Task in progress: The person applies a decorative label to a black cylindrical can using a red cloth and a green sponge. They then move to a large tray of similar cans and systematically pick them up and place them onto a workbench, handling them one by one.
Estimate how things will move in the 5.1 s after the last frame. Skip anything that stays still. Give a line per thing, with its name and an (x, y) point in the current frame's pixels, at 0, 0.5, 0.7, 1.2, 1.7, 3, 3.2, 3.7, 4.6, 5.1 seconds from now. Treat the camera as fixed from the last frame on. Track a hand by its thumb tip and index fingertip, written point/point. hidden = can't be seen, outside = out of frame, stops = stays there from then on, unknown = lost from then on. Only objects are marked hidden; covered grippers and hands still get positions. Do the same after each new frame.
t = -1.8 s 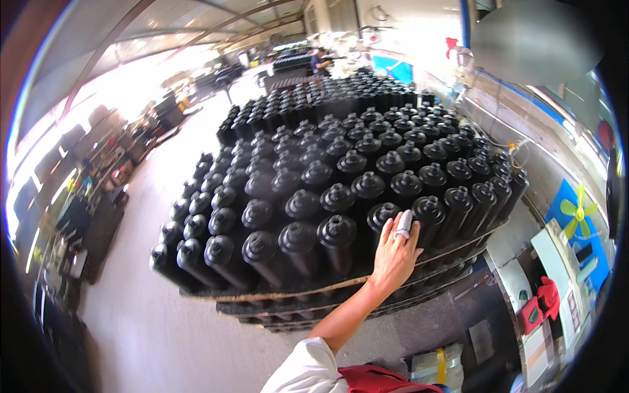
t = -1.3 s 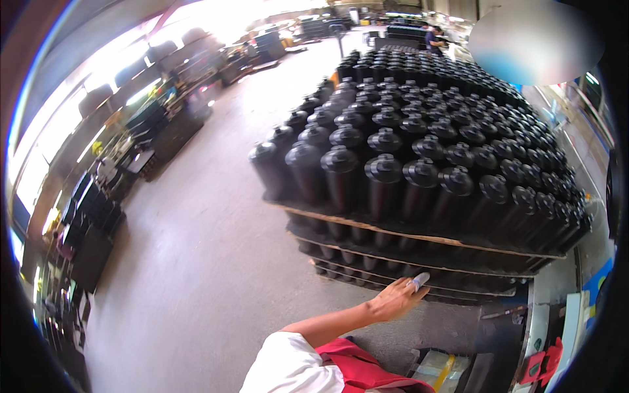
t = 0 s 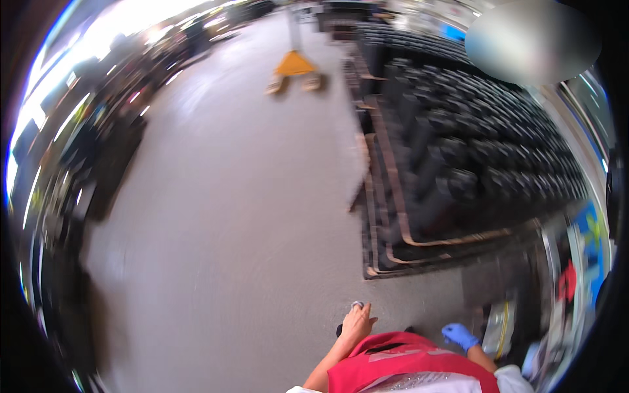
bunch of black cans: hidden hidden hidden (561, 191) (561, 191) (561, 191) (563, 197) (565, 198) (555, 196) (548, 200)
bunch of black cans: hidden hidden hidden (568, 171) (568, 171) (568, 171) (567, 166) (570, 167) (569, 201) (563, 200)
left hand: (376, 319)/(368, 306) (492, 303)/(493, 295) (518, 295)/(519, 287) (562, 250)/(564, 245) (588, 212)/(589, 204) (587, 185)/(580, 177) (586, 185)/(578, 179) (587, 189)/(580, 178) (571, 192)/(567, 185) (562, 197)/(561, 189)
right hand: (443, 332)/(442, 333) (472, 358)/(469, 359) (494, 347)/(490, 348) (576, 275)/(573, 273) (601, 193)/(599, 182) (579, 166)/(572, 157) (578, 167)/(570, 160) (579, 170)/(573, 161) (574, 199)/(572, 194) (567, 200)/(566, 196)

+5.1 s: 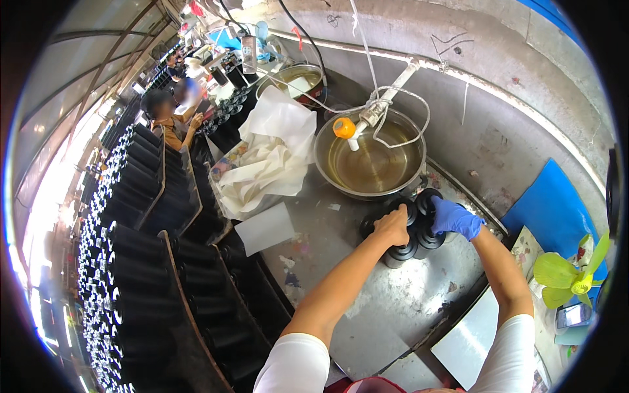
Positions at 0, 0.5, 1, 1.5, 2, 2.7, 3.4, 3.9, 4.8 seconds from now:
bunch of black cans: (391, 234) (404, 237) (384, 236) stops
bunch of black cans: (429, 221) (442, 217) hidden hidden hidden hidden hidden (434, 222) (434, 222)
bunch of black cans: hidden hidden hidden (127, 389) (127, 389) (132, 386) outside (288, 358) (439, 273)
bunch of black cans: hidden hidden (140, 312) (140, 312) (140, 312) (137, 314) (165, 359) (394, 317) (470, 252)
left hand: (403, 245)/(399, 213) (387, 262)/(384, 222) (116, 366)/(90, 333) outside/(120, 382) (134, 389)/(105, 353) (135, 387)/(122, 363) outside/(130, 368) (289, 368)/(289, 334) (445, 289)/(440, 257)
right hand: (433, 232)/(435, 208) (443, 224)/(432, 195) (152, 334)/(142, 312) (114, 320)/(109, 303) (109, 343)/(104, 298) (121, 337)/(126, 311) (149, 370)/(147, 346) (403, 336)/(400, 294) (469, 276)/(465, 235)

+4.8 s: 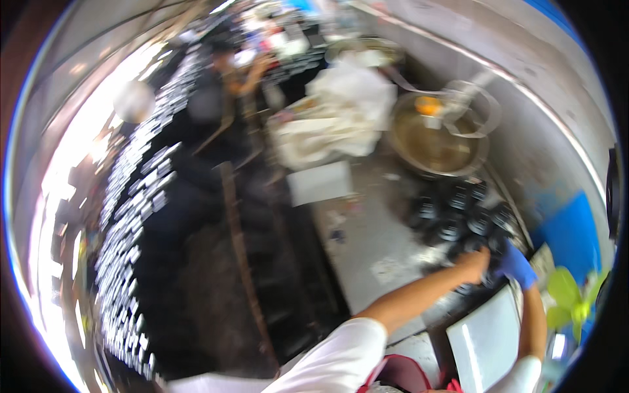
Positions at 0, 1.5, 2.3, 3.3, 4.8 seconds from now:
bunch of black cans: hidden (139, 227) (138, 238) (308, 243) (409, 208)
bunch of black cans: hidden (169, 183) (169, 189) (382, 303) (426, 249)
left hand: (473, 278)/(476, 248) (147, 190)/(141, 208) (151, 230)/(149, 220) (297, 241)/(310, 195) (414, 200)/(419, 186)
right hand: (494, 274)/(501, 236) (172, 177)/(160, 162) (173, 192)/(175, 183) (389, 298)/(397, 258) (428, 262)/(436, 230)

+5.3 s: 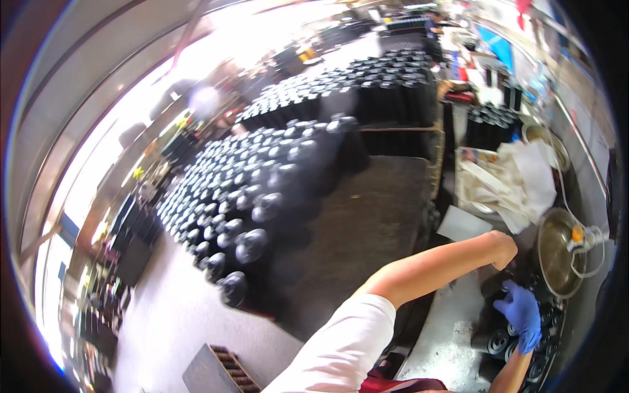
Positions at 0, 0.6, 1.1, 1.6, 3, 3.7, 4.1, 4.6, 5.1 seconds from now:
bunch of black cans: (499, 275) hidden hidden (505, 288) stops
black can: (347, 142) (345, 137) (352, 143) (478, 227) hidden hidden hidden hidden hidden
bunch of black cans: hidden (234, 272) (234, 272) (234, 272) (234, 272) (244, 275) (242, 267) stops
bunch of black cans: hidden (261, 230) (261, 230) (261, 230) (261, 230) (267, 223) (264, 217) (266, 218) (299, 263)
left hand: (493, 265)/(497, 262) (209, 290)/(205, 263) (193, 305)/(190, 293) (199, 285)/(197, 273) (226, 297)/(213, 255) (238, 281)/(246, 265) (230, 267)/(225, 227) (231, 265)/(236, 234) (222, 276)/(235, 245)
right hand: (498, 307)/(509, 285) (348, 130)/(342, 111) (346, 127)/(355, 123) (495, 199)/(504, 197) (377, 236)/(370, 218) (261, 237)/(259, 222) (256, 226)/(252, 185) (259, 228)/(262, 209) (299, 270)/(307, 245)

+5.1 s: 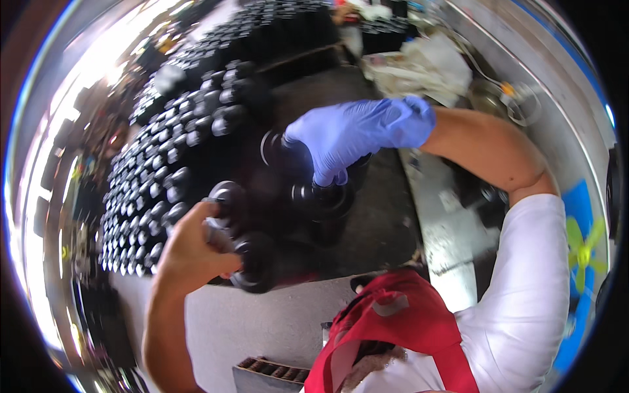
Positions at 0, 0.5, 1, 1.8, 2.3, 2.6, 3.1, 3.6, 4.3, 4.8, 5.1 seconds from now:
bunch of black cans: (241, 241) (468, 184) (456, 208) (476, 230) hidden hidden hidden hidden hidden (462, 223) (462, 223)
bunch of black cans: (314, 182) (509, 200) (477, 224) (498, 223) hidden hidden hidden hidden hidden (501, 206) hidden
bunch of black cans: hidden hidden hidden hidden hidden (213, 134) (213, 133) (215, 134) (273, 124) (431, 87) (432, 114)
bunch of black cans: hidden hidden hidden hidden (216, 96) (216, 96) (223, 93) (231, 94) (352, 104) (458, 148) (453, 164)
left hand: (238, 261)/(224, 217) (474, 191)/(480, 148) (465, 220)/(470, 199) (477, 232)/(481, 215) (248, 123)/(225, 98) (220, 115)/(199, 103) (221, 120)/(196, 107) (220, 125)/(212, 129) (273, 112)/(266, 90) (430, 82)/(423, 63) (433, 114)/(427, 99)
right hand: (325, 183)/(308, 162) (524, 214)/(520, 179) (480, 232)/(485, 214) (496, 232)/(498, 210) (348, 112)/(320, 89) (225, 92)/(208, 85) (228, 94)/(207, 79) (232, 98)/(223, 85) (352, 90)/(344, 77) (462, 143)/(459, 130) (454, 166)/(458, 152)

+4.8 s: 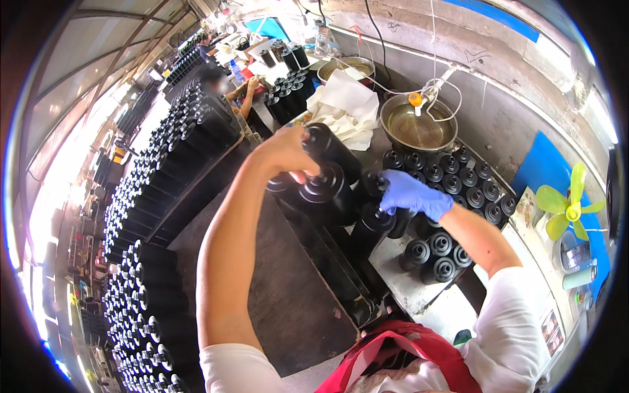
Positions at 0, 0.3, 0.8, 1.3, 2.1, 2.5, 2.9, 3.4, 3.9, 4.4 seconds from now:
bunch of black cans: (314, 177) (348, 178) (368, 182) (370, 188) hidden hidden hidden hidden hidden hidden
bunch of black cans: (378, 214) (393, 213) (403, 215) (406, 219) hidden hidden hidden hidden hidden hidden
bunch of black cans: hidden hidden hidden hidden hidden (176, 385) (172, 376) (175, 377) (177, 379) outside
bunch of black cans: hidden hidden hidden hidden hidden (160, 344) (158, 333) (162, 335) (167, 343) (307, 387)
left hand: (311, 172)/(306, 143) (348, 179)/(340, 160) (376, 191)/(372, 172) (382, 187)/(378, 170) (187, 355)/(156, 326) (177, 382)/(154, 365) (175, 377)/(144, 350) (171, 379)/(158, 361) (175, 387)/(161, 366) outside/(227, 380)
right hand: (382, 206)/(377, 189) (394, 215)/(396, 195) (398, 224)/(402, 201) (401, 222)/(403, 198) (240, 312)/(217, 292) (161, 351)/(153, 342) (162, 345)/(137, 317) (164, 350)/(149, 323) (170, 352)/(157, 332) outside/(301, 368)

